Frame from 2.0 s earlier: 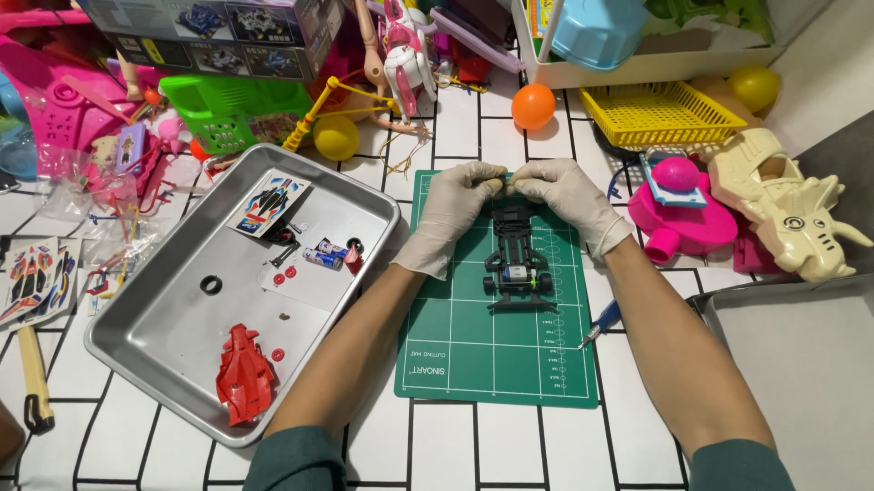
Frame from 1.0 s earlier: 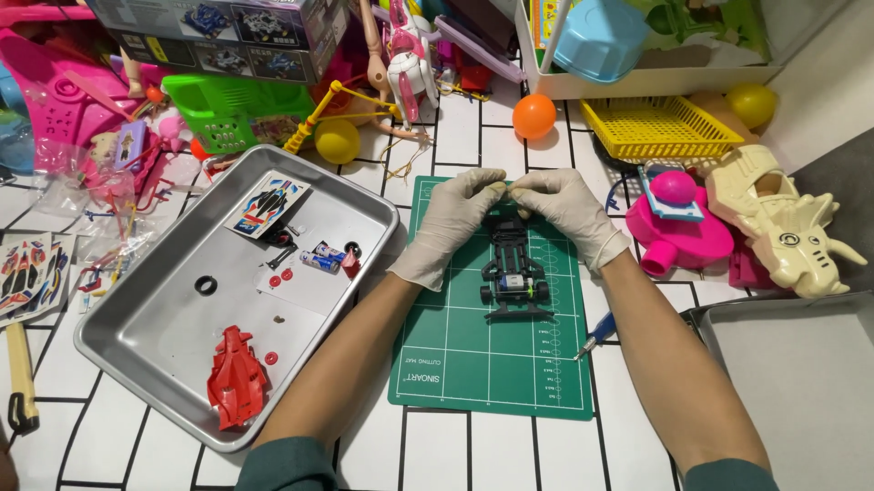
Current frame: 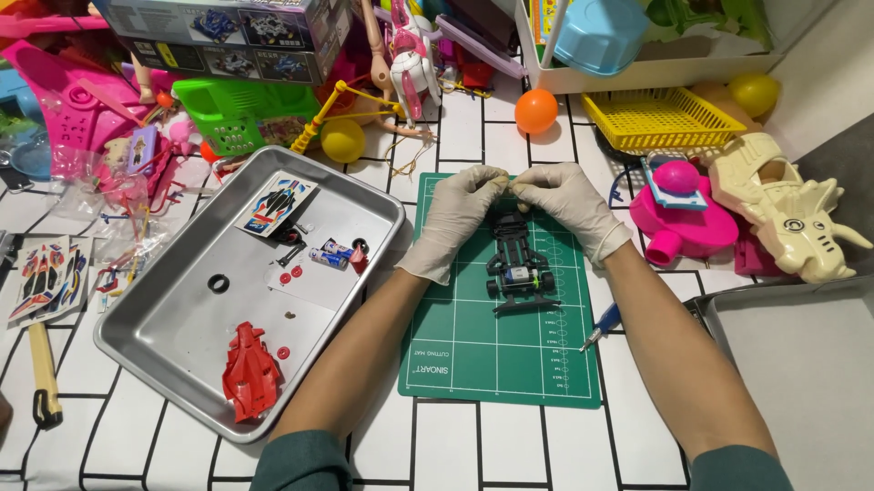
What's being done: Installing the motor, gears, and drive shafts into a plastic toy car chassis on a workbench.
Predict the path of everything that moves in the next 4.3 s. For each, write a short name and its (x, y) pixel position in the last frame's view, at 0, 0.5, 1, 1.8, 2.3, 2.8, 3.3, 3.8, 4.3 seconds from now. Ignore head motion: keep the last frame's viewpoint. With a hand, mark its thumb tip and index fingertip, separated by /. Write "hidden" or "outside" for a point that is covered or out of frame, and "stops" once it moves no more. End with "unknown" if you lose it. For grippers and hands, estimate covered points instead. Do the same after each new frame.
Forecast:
left hand: (512, 183)/(511, 174) (514, 198)/(515, 178) (506, 183)/(510, 172) (510, 195)/(515, 183) (515, 199)/(513, 182) (516, 193)/(515, 180) (509, 177)/(515, 163) (260, 245)/(252, 238) (236, 259)/(243, 254)
right hand: (506, 192)/(501, 187) (515, 198)/(505, 184) (516, 192)/(508, 183) (516, 204)/(514, 199) (518, 201)/(515, 195) (518, 202)/(515, 197) (521, 190)/(518, 184) stops

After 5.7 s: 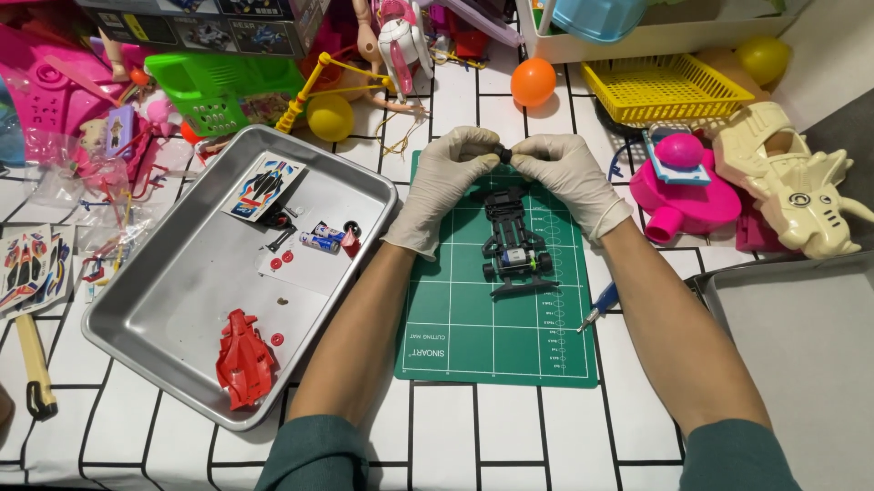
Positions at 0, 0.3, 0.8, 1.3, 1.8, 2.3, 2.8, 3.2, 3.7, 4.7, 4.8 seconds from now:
left hand: (503, 160)/(500, 134) (505, 167)/(499, 143) (502, 165)/(499, 153) (498, 165)/(499, 154) (497, 166)/(498, 157) (497, 166)/(497, 159) (499, 164)/(499, 155) (501, 162)/(503, 144) stops

